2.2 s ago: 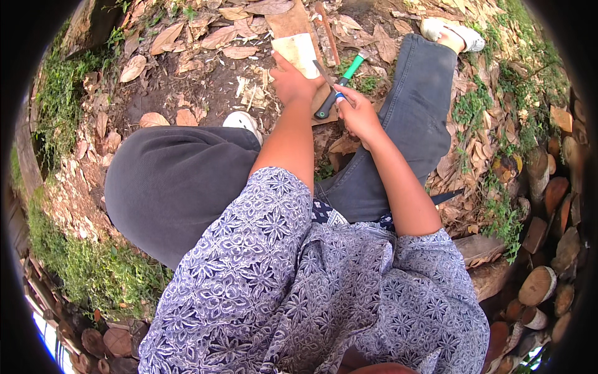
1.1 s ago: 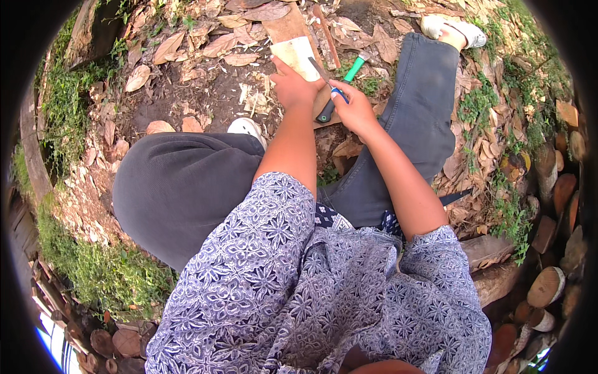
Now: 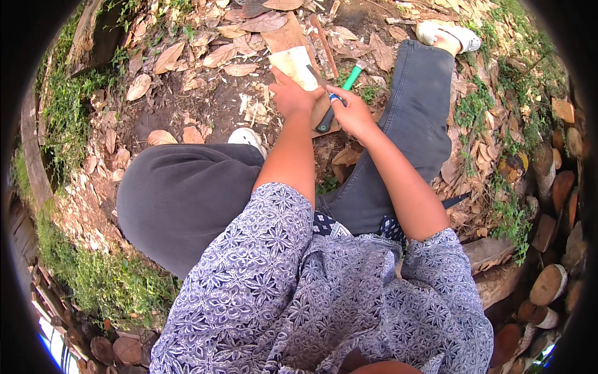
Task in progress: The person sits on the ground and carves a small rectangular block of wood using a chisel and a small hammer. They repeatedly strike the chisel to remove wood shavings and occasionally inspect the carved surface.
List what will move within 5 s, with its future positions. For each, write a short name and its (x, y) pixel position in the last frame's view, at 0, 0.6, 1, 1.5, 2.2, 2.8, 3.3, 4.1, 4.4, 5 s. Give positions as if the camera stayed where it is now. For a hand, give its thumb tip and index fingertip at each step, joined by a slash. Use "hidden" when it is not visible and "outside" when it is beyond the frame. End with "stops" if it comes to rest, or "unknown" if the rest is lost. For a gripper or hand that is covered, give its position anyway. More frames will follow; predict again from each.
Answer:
blue-handled carving tool: (327, 89) (316, 54) (332, 84) (327, 81) (321, 76) (322, 85) (323, 46) (324, 80) (324, 51) (327, 95)
right hand: (334, 100)/(329, 90) (317, 62)/(316, 55) (338, 90)/(331, 80) (329, 90)/(324, 81) (325, 86)/(320, 73) (324, 96)/(321, 83) (324, 53)/(321, 44) (327, 91)/(324, 81) (321, 58)/(320, 50) (330, 102)/(326, 90)

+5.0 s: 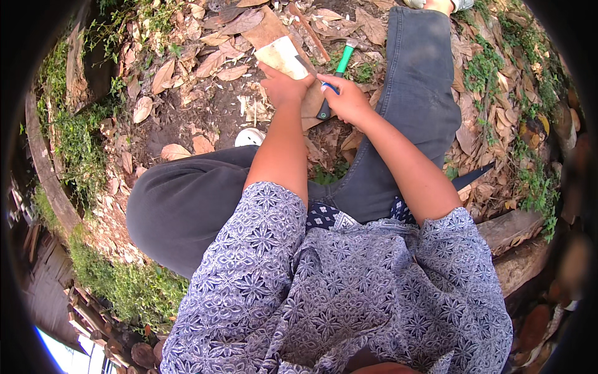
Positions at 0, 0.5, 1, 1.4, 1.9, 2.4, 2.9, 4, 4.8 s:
small pale rectangular wooden block: (282, 58) (282, 60) (279, 59) (280, 60) (279, 59) (278, 59) (281, 59) (279, 59) (262, 49)
blue-handled carving tool: (320, 80) (300, 38) (323, 83) (295, 44) (324, 79) (320, 75) (327, 70) (283, 25) (348, 78)
left hand: (314, 78)/(255, 66) (314, 81)/(255, 68) (310, 78)/(253, 67) (314, 78)/(254, 66) (311, 79)/(254, 67) (310, 79)/(253, 67) (312, 81)/(255, 67) (312, 78)/(254, 66) (272, 64)/(264, 59)
right hand: (324, 87)/(319, 76) (304, 45)/(301, 36) (326, 90)/(321, 80) (297, 52)/(295, 44) (327, 86)/(322, 75) (322, 81)/(317, 71) (328, 75)/(322, 64) (283, 34)/(282, 26) (345, 72)/(341, 58)

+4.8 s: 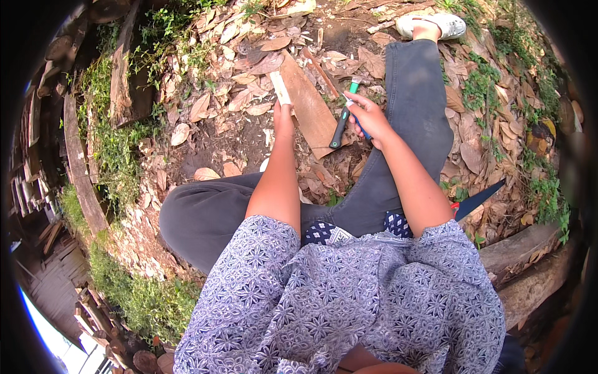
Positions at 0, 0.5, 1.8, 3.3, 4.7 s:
small pale rectangular wooden block: (281, 91) (298, 101) (291, 110) (290, 108) (300, 110)
blue-handled carving tool: (351, 111) (356, 105) (349, 103) (347, 106) (376, 116)
left hand: (290, 104)/(284, 99) (285, 102)/(297, 101) (303, 104)/(265, 112) (300, 105)/(265, 110) (241, 8)/(253, 14)
right hand: (348, 105)/(345, 95) (352, 105)/(349, 93) (348, 111)/(347, 99) (348, 115)/(346, 103) (370, 107)/(365, 105)

